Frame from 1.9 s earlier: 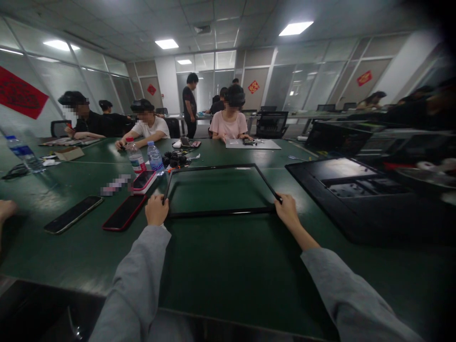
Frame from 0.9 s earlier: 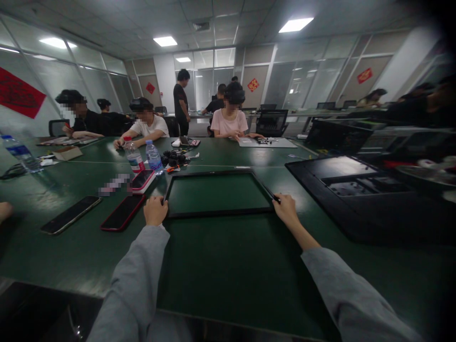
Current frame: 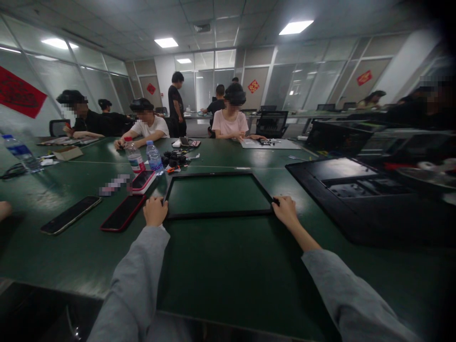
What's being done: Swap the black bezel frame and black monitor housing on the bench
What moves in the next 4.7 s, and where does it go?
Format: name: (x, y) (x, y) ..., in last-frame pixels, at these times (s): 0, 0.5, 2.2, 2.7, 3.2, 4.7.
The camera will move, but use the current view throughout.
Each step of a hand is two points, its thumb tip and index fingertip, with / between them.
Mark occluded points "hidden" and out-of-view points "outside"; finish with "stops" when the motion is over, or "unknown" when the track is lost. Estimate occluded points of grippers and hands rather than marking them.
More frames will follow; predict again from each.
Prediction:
black bezel frame: (217, 193) (216, 193) (211, 161) (210, 155) (224, 173) (215, 190)
black monitor housing: (362, 190) (362, 190) hidden (264, 189) (221, 191) (215, 192)
left hand: (166, 201)/(164, 199) (165, 201)/(164, 199) (177, 202)/(173, 202) (175, 201)/(170, 199) (181, 208)/(174, 204) (179, 213)/(174, 209)

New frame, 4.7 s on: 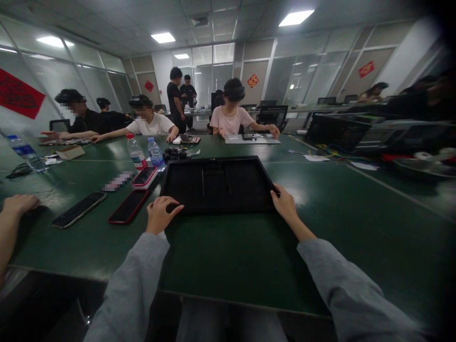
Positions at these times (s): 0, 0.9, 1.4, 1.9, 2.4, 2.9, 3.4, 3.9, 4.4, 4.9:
left hand: (181, 206)/(177, 202) (166, 193)/(165, 194) (166, 192)/(165, 191) (169, 191)/(166, 185) (195, 190)/(198, 182) (212, 196)/(207, 184) (211, 197)/(208, 186) (210, 197)/(208, 187) (204, 194)/(208, 190) (171, 196)/(165, 187)
right hand: (272, 190)/(271, 183) (271, 191)/(272, 184) (272, 191)/(273, 184) (272, 190)/(272, 184) (273, 186)/(274, 177) (227, 195)/(225, 188) (229, 195)/(226, 190) (230, 195)/(226, 190) (232, 196)/(227, 192) (277, 190)/(279, 186)

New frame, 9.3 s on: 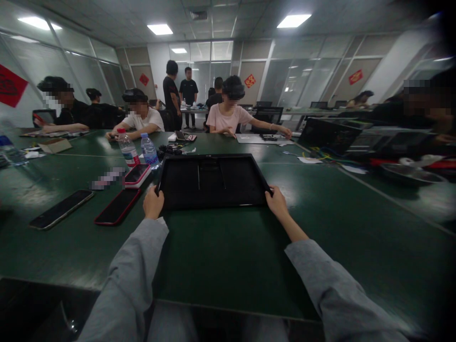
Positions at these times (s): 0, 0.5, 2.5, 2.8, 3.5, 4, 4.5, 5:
black bezel frame: (211, 181) (210, 180) hidden (276, 165) (213, 167) (214, 170) (219, 169) (218, 166)
black monitor housing: (211, 181) (210, 181) (342, 182) stops

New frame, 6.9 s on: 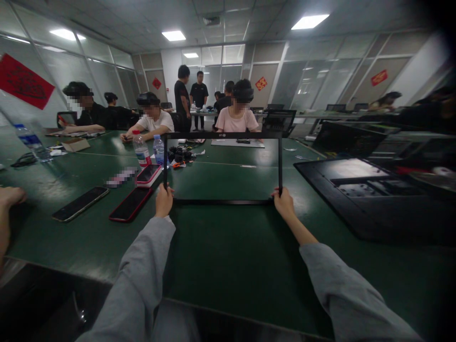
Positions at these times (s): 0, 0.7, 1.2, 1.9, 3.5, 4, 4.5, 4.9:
black bezel frame: (223, 169) (229, 173) (225, 166) (221, 182) (220, 184) (222, 166) (221, 155) (225, 169)
black monitor housing: (366, 190) (366, 190) (366, 190) (366, 190) (366, 190) (294, 184) (247, 181) (225, 183)
left hand: (169, 188)/(169, 184) (165, 184)/(164, 181) (169, 187)/(166, 181) (173, 186)/(169, 183) (191, 202)/(186, 199) (189, 193)/(185, 191) (185, 189)/(180, 187) (190, 194)/(185, 191)

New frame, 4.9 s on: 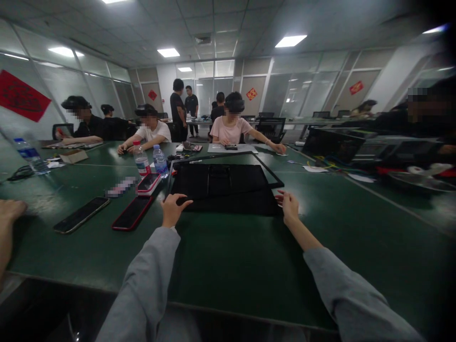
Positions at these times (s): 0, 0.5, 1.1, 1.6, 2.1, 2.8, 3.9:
black bezel frame: (222, 175) (224, 184) (225, 185) (223, 185) stops
left hand: (190, 200)/(186, 197) (192, 204)/(189, 201) (192, 205)/(188, 203) (190, 201)/(187, 205) (173, 198)/(168, 194) stops
right hand: (288, 189)/(280, 190) (277, 197)/(274, 191) (275, 204)/(275, 194) (276, 200)/(275, 192) (277, 200)/(276, 193) (276, 200)/(276, 193) (272, 199)/(275, 190)

